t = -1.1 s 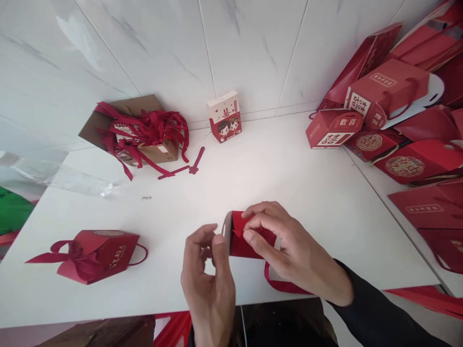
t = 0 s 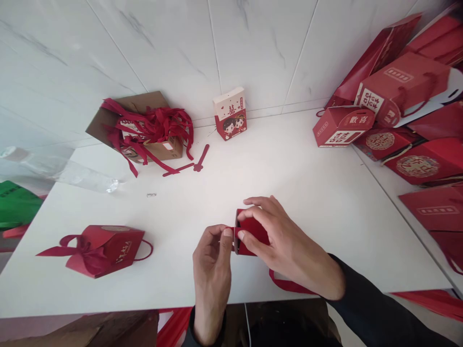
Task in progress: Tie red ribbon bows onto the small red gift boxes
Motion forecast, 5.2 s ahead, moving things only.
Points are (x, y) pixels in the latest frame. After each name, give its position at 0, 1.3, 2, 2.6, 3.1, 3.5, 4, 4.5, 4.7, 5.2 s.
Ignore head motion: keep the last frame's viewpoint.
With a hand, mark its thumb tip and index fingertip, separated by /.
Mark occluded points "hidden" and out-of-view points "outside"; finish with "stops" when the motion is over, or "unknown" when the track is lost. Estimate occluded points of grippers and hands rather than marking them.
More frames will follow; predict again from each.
small red square gift box: (253, 232) (273, 242) (275, 248) (274, 246) (275, 245) (272, 244) stops
red satin ribbon: (233, 234) (247, 226) (256, 231) (264, 248) (267, 244) (272, 237) stops
left hand: (230, 227)/(233, 235) (248, 232)/(259, 242) (264, 231)/(276, 247) (259, 236)/(275, 230) (260, 232)/(264, 236) (257, 232)/(259, 236) (205, 228)/(222, 233) (247, 245)/(254, 239) (236, 242)/(244, 237) (227, 231)/(232, 215)
right hand: (243, 230)/(240, 226) (285, 232)/(279, 243) (273, 221)/(249, 207) (271, 227)/(259, 232) (275, 220)/(277, 229) (291, 234)/(311, 246) (313, 216)/(316, 226) (287, 227)/(281, 222) (284, 229)/(283, 236) (302, 225)/(295, 210)

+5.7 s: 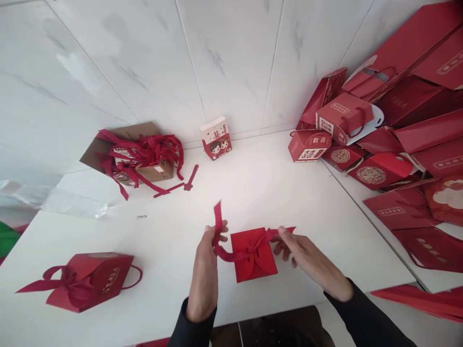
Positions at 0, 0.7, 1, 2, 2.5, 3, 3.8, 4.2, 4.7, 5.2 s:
red satin ribbon: (250, 251) (251, 250) (251, 251) (253, 249) (254, 250) (253, 249) (257, 217) (253, 250) (253, 248) (255, 255)
left hand: (207, 226)/(225, 224) (241, 259)/(245, 258) (240, 259)/(245, 259) (236, 258)/(240, 258) (237, 263)/(242, 263) (216, 265)/(216, 263) (234, 198)/(236, 196) (217, 246)/(230, 267) (240, 250)/(245, 250) (235, 261)/(232, 246)
right hand: (276, 227)/(275, 250) (261, 250)/(258, 255) (261, 251)/(259, 257) (271, 235)/(273, 242) (273, 235)/(275, 244) (288, 229)/(287, 232) (264, 200)/(262, 174) (278, 218)/(268, 214) (259, 235)/(259, 234) (269, 246)/(267, 248)

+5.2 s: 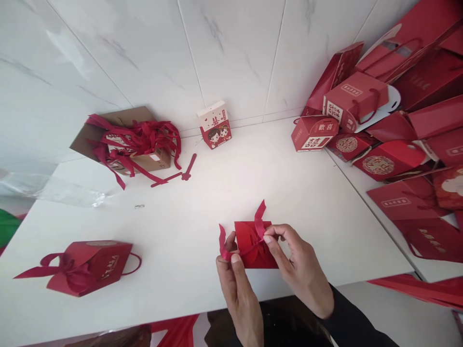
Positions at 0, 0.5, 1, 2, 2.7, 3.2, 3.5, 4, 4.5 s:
red satin ribbon: (252, 245) (255, 243) (249, 224) (257, 249) (258, 237) (253, 235) (258, 242) stops
left hand: (232, 251)/(229, 236) (241, 240)/(241, 231) (245, 230)/(247, 220) (220, 249)/(225, 243) (254, 243)/(253, 239) (248, 241)/(247, 247) (256, 248)/(250, 229) (244, 242)/(248, 243) (249, 244)/(248, 248)
right hand: (267, 237)/(265, 239) (270, 230)/(271, 224) (266, 225)/(263, 213) (285, 223)/(277, 207) (275, 239)/(265, 226) (267, 238)/(259, 234) (268, 238)/(259, 243) (279, 239)/(271, 243) (285, 244)/(276, 244)

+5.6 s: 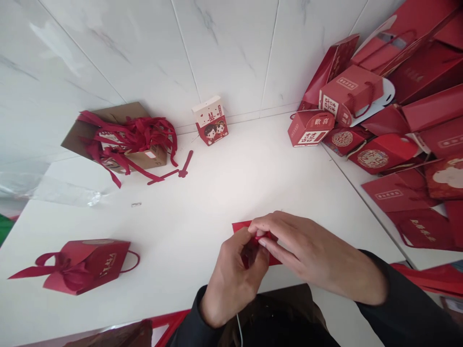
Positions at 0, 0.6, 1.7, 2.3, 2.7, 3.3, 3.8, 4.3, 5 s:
red satin ribbon: (255, 242) (255, 230) (251, 239) (253, 234) (249, 232) (257, 238) stops
left hand: (267, 243)/(271, 249) (255, 226)/(264, 246) (258, 241)/(257, 232) (246, 236)/(255, 230) (245, 243)/(251, 241) (243, 261)/(249, 255) (244, 268)/(234, 247) (247, 270)/(247, 258) (242, 273)/(257, 280)
right hand: (264, 237)/(250, 236) (263, 224)/(262, 233) (263, 240)/(248, 228) (258, 228)/(247, 228) (260, 225)/(258, 233) (270, 218)/(266, 223) (270, 229)/(266, 219) (268, 218)/(256, 207) (266, 216)/(264, 222)

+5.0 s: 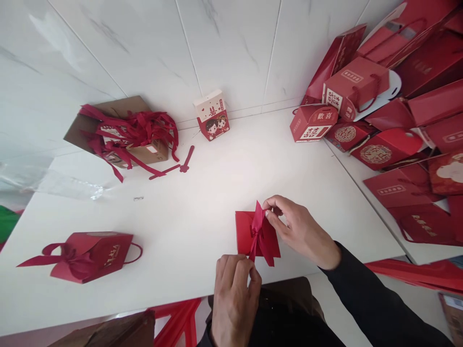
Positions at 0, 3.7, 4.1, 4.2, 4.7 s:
red satin ribbon: hidden (88, 155) (261, 254) (290, 259) (401, 267)
left hand: (242, 264)/(257, 271) (64, 141)/(74, 146) (273, 273)/(286, 285) (280, 280)/(287, 287) (215, 225)/(214, 205)

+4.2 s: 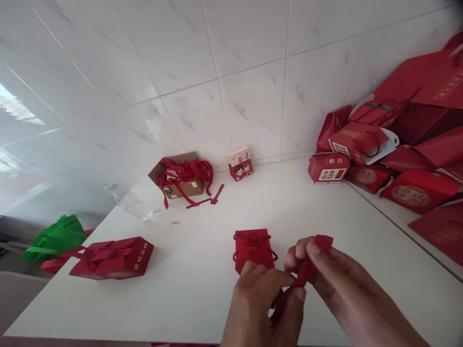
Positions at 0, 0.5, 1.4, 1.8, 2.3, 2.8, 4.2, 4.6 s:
small red gift box with cord handles: (254, 250) (254, 250) (254, 250) (267, 269) (269, 268) (270, 268) (264, 273) (264, 267)
red satin ribbon: (305, 267) (406, 267) (324, 258) (302, 255) (297, 276) (298, 270) (337, 284) (337, 283)
left hand: (300, 297)/(308, 304) (239, 243)/(239, 225) (224, 257)/(224, 252) (256, 272)/(264, 265) (265, 275)/(276, 261) (267, 268)/(278, 267) (249, 268)/(247, 258) (234, 254)/(238, 266)
right hand: (308, 243)/(293, 256) (359, 199)/(342, 213) unknown

